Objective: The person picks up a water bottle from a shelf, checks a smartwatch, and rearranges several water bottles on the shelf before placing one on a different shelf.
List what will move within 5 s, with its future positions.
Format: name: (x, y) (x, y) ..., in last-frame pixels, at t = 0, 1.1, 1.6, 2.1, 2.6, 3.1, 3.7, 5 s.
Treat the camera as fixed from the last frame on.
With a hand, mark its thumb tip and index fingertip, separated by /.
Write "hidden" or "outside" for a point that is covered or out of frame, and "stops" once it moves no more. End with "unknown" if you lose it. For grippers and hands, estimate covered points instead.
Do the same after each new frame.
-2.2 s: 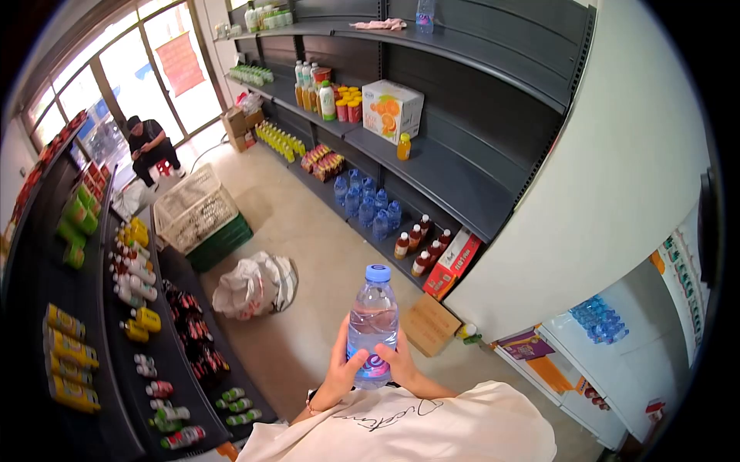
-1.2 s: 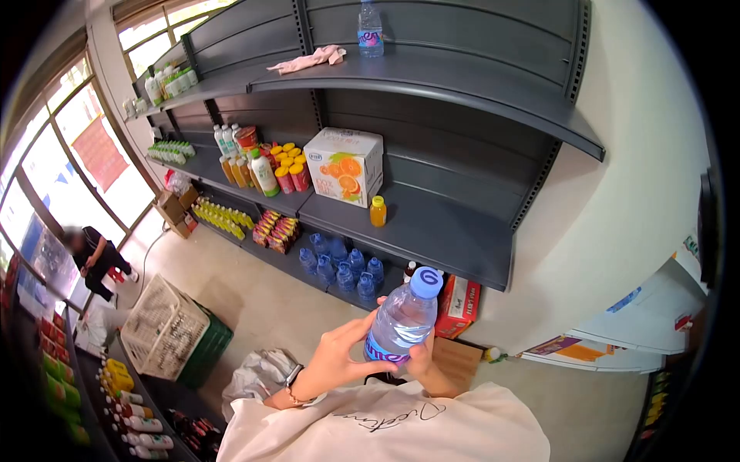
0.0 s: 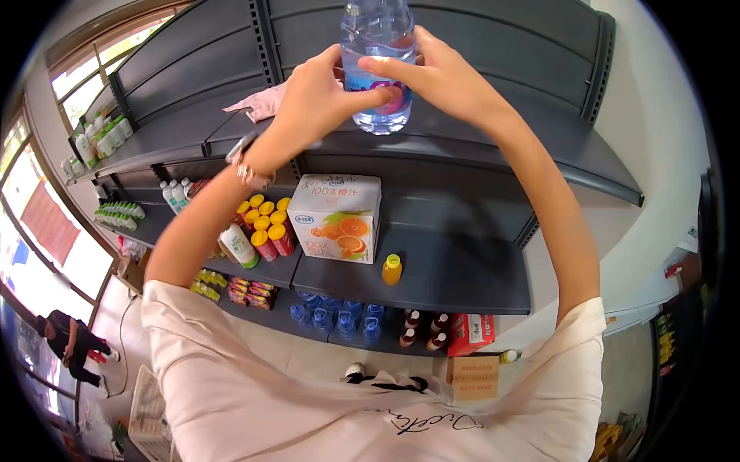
clear water bottle with blue cap: (378, 64) (378, 48) (378, 46) (376, 51) (372, 58) (372, 58) (372, 58) hidden
pink cloth: (261, 104) (254, 93) (248, 93) (248, 93) (248, 93) (248, 93) (248, 93) hidden
left hand: (386, 94)/(361, 68) (275, 92)/(278, 88) (286, 123)/(296, 98) (347, 304)/(374, 276) (414, 437)/(442, 425) outside outside (639, 403)/(638, 401)
right hand: (371, 69)/(387, 47) (345, 49)/(380, 36) (350, 45)/(377, 34) (351, 49)/(383, 30) (478, 359)/(478, 342) outside outside (653, 388)/(650, 390)

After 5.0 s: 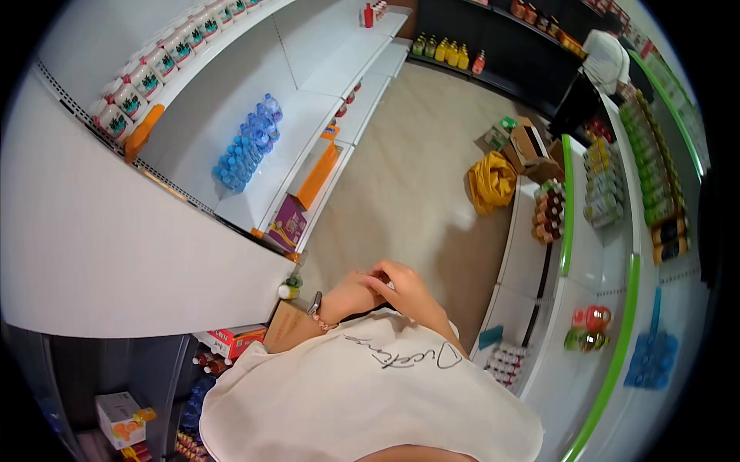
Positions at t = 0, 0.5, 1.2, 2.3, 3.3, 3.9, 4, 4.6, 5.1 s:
clear water bottle with blue cap: hidden hidden (252, 55) (259, 92) (328, 98) (311, 124) (314, 135) (523, 275) (523, 419)
left hand: (391, 290)/(389, 280) (383, 202)/(376, 203) (309, 79)/(306, 79) (264, 100)/(259, 97) (333, 109)/(326, 113) (318, 106)/(294, 109) (341, 129)/(311, 137) (572, 247)/(549, 321) (536, 377)/(571, 396)
right hand: (372, 277)/(378, 273) (359, 178)/(373, 190) (294, 70)/(299, 73) (269, 92)/(264, 92) (346, 129)/(330, 123) (336, 119)/(308, 136) (342, 123)/(313, 150) (547, 250)/(500, 295) (548, 385)/(510, 437)

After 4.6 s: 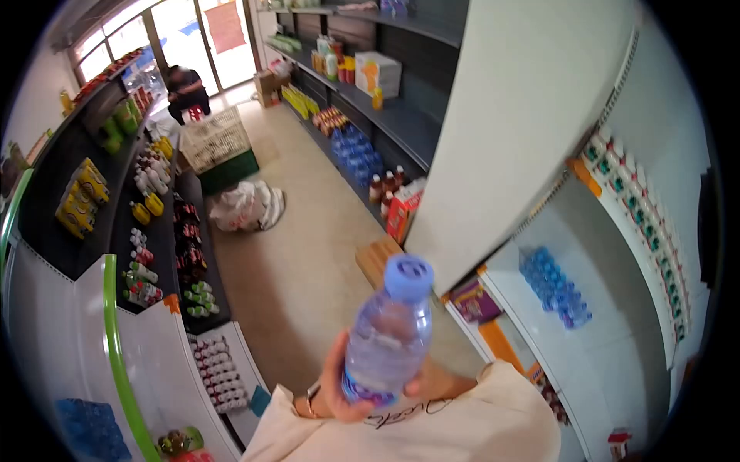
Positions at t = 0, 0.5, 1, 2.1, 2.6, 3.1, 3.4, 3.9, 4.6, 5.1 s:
clear water bottle with blue cap: (387, 337) (254, 260) (260, 160) (269, 69) (289, 57) (338, 20) outside outside outside outside
left hand: (371, 408)/(337, 323) (271, 298)/(225, 294) (251, 204)/(231, 177) (251, 74)/(255, 60) (274, 58)/(278, 48) (317, 17)/(316, 4) outside outside outside outside
right hand: (387, 381)/(385, 309) (267, 288)/(263, 225) (255, 172)/(271, 127) (257, 70)/(281, 61) (278, 55)/(299, 51) (319, 14)/(335, 7) outside outside outside/(369, 0) outside

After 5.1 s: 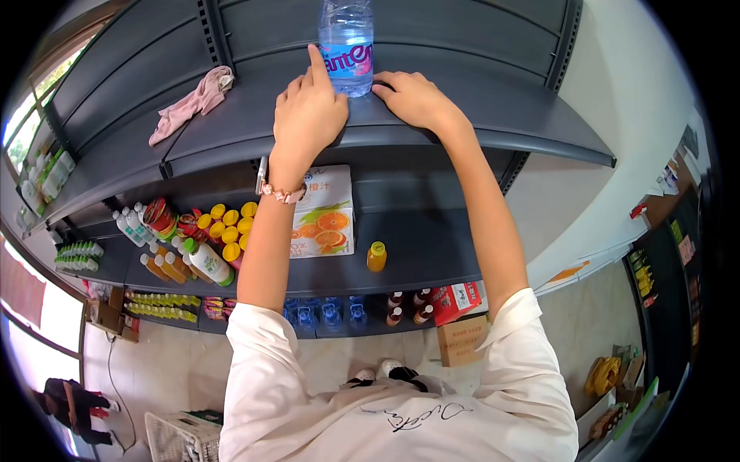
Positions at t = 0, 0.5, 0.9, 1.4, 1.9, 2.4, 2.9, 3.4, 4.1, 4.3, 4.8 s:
left hand: (338, 88)/(313, 52) (330, 89)/(305, 46) (439, 334)/(446, 308) (551, 440)/(565, 428) outside (594, 445)/(599, 445) (629, 404)/(633, 400) (631, 374)/(634, 369) (646, 313)/(648, 308) (641, 303)/(640, 297) (632, 246)/(630, 241)
right hand: (378, 83)/(378, 77) (392, 78)/(387, 71) (475, 351)/(471, 349) (570, 439)/(575, 433) (583, 461)/(587, 456) (607, 435)/(608, 432) (641, 391)/(641, 388) (635, 358)/(635, 353) (650, 300)/(649, 296) (643, 288)/(642, 284) (630, 235)/(629, 231)

